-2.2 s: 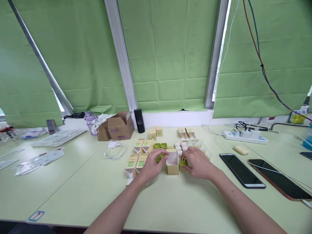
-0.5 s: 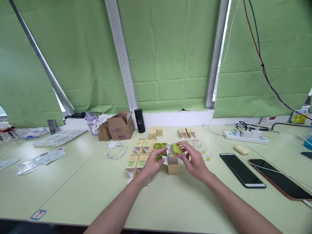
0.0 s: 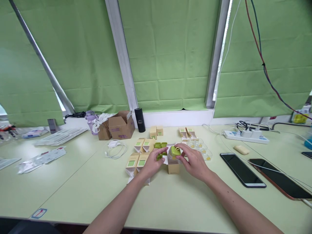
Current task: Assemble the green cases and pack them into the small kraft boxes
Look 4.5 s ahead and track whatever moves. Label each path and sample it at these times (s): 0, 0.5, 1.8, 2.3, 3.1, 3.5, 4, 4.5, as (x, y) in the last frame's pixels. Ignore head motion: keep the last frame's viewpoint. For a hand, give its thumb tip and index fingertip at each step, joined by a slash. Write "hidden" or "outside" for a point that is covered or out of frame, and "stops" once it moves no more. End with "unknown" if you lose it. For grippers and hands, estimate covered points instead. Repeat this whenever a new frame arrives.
clear case with green lid and ring: (175, 153) (174, 156) (172, 160) stops
left hand: (165, 160)/(168, 148) (165, 160)/(168, 148) (164, 160)/(168, 148) (164, 160)/(168, 148) (165, 160)/(169, 148) (169, 158)/(168, 148) (173, 158)/(168, 148) (172, 159)/(168, 148)
right hand: (178, 154)/(174, 148) (176, 159)/(173, 152) (176, 157)/(175, 160) (176, 159)/(173, 163) (183, 152)/(180, 147) stops

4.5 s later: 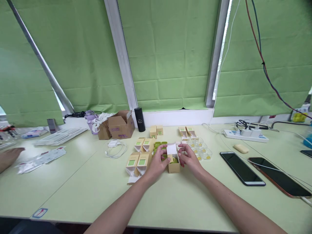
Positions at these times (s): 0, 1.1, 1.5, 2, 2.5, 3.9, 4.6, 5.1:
left hand: (172, 158)/(168, 147) (173, 157)/(166, 146) (172, 158)/(167, 149) (172, 158)/(169, 152) (172, 158)/(170, 155) (169, 160)/(168, 160) (168, 162)/(169, 164) (168, 163)/(168, 164)
right hand: (178, 153)/(179, 147) (175, 157)/(177, 149) (175, 157)/(177, 149) (175, 157)/(176, 149) (176, 158)/(176, 149) (178, 160)/(179, 160) (179, 163)/(180, 162) (180, 164)/(180, 163)

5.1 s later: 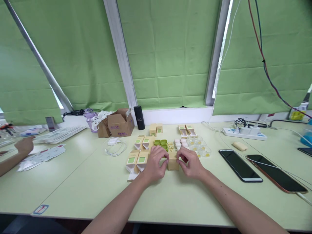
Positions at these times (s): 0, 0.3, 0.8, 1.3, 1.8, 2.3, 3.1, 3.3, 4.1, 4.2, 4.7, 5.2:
small kraft box: (173, 162) (173, 163) (173, 162) (173, 162) (173, 162) (173, 162) (175, 161) (175, 161) (170, 139) (167, 133) (161, 133) (160, 132)
left hand: (167, 160)/(168, 161) (167, 161)/(168, 162) (168, 162)/(168, 164) (167, 155)/(170, 155) (166, 154)/(166, 159) (162, 157)/(170, 153) (165, 157)/(169, 157) (169, 158)/(171, 153) (169, 145)/(172, 134) (165, 137)/(168, 128) (161, 135)/(163, 129) (163, 139)/(164, 131)
right hand: (180, 162)/(179, 161) (180, 162)/(179, 161) (180, 163)/(179, 163) (180, 163)/(177, 156) (185, 156)/(179, 147) (181, 163)/(174, 151) (189, 154)/(180, 146) (189, 156)/(180, 148) (189, 156)/(181, 148) (189, 156)/(181, 148) (183, 158)/(176, 152) (178, 159)/(175, 157)

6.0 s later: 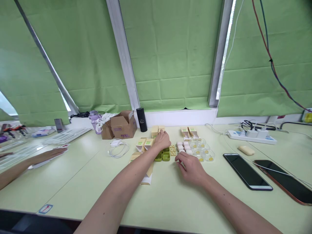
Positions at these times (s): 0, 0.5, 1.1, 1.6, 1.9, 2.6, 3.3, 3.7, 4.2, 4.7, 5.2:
green case lid: (166, 157) (166, 157) (166, 157) (166, 157) (166, 157) (168, 158) (175, 155) stops
left hand: (167, 143)/(166, 136) (167, 142)/(166, 134) (168, 142)/(167, 131) (164, 153)/(166, 149) (165, 159)/(164, 160) (161, 161)/(165, 165) (173, 159)/(174, 159) (172, 158)/(171, 145) (171, 159)/(173, 148) (171, 156)/(172, 148) (171, 155)/(171, 150)
right hand: (181, 163)/(177, 163) (181, 164)/(176, 163) (181, 165)/(176, 164) (179, 166)/(175, 166) (178, 167)/(175, 164) (181, 163)/(177, 159) (179, 159)/(178, 152) (181, 157)/(180, 149) (180, 158)/(179, 149) (179, 156)/(179, 147) (178, 158)/(179, 146)

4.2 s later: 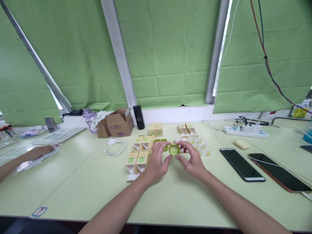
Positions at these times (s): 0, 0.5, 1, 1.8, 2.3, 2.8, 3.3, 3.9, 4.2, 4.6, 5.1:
green case lid: (174, 150) (174, 149) (174, 149) (173, 149) (174, 148) (175, 148) (174, 153) (166, 145) stops
left hand: (170, 156)/(171, 145) (169, 153)/(170, 145) (169, 152)/(169, 147) (168, 149)/(169, 151) (168, 151)/(169, 153) (169, 152)/(169, 151) (171, 157)/(177, 146) (167, 150)/(165, 140) stops
right hand: (178, 154)/(177, 146) (177, 153)/(177, 143) (177, 155)/(177, 142) (176, 155)/(174, 145) (175, 153)/(175, 145) (177, 151)/(175, 145) (175, 153)/(172, 148) (179, 157)/(172, 153) (177, 159)/(172, 157) (176, 158)/(172, 158) (177, 157)/(171, 156)

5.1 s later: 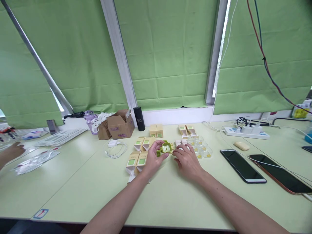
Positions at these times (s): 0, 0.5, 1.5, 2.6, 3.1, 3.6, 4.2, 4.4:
green case lid: (166, 148) (166, 148) (169, 150) (174, 147) (174, 150) (176, 152) stops
small beige ring piece: (174, 153) (178, 150) (183, 146) (182, 147) (178, 149) hidden hidden hidden
left hand: (170, 153)/(164, 143) (168, 153)/(164, 144) (170, 155)/(167, 146) (174, 152)/(173, 142) (175, 156)/(173, 145) (176, 158)/(176, 147) stops
right hand: (178, 158)/(172, 157) (180, 149)/(176, 147) (185, 142)/(184, 149) (180, 148)/(182, 146) (181, 151)/(176, 149) (181, 152)/(176, 151) stops

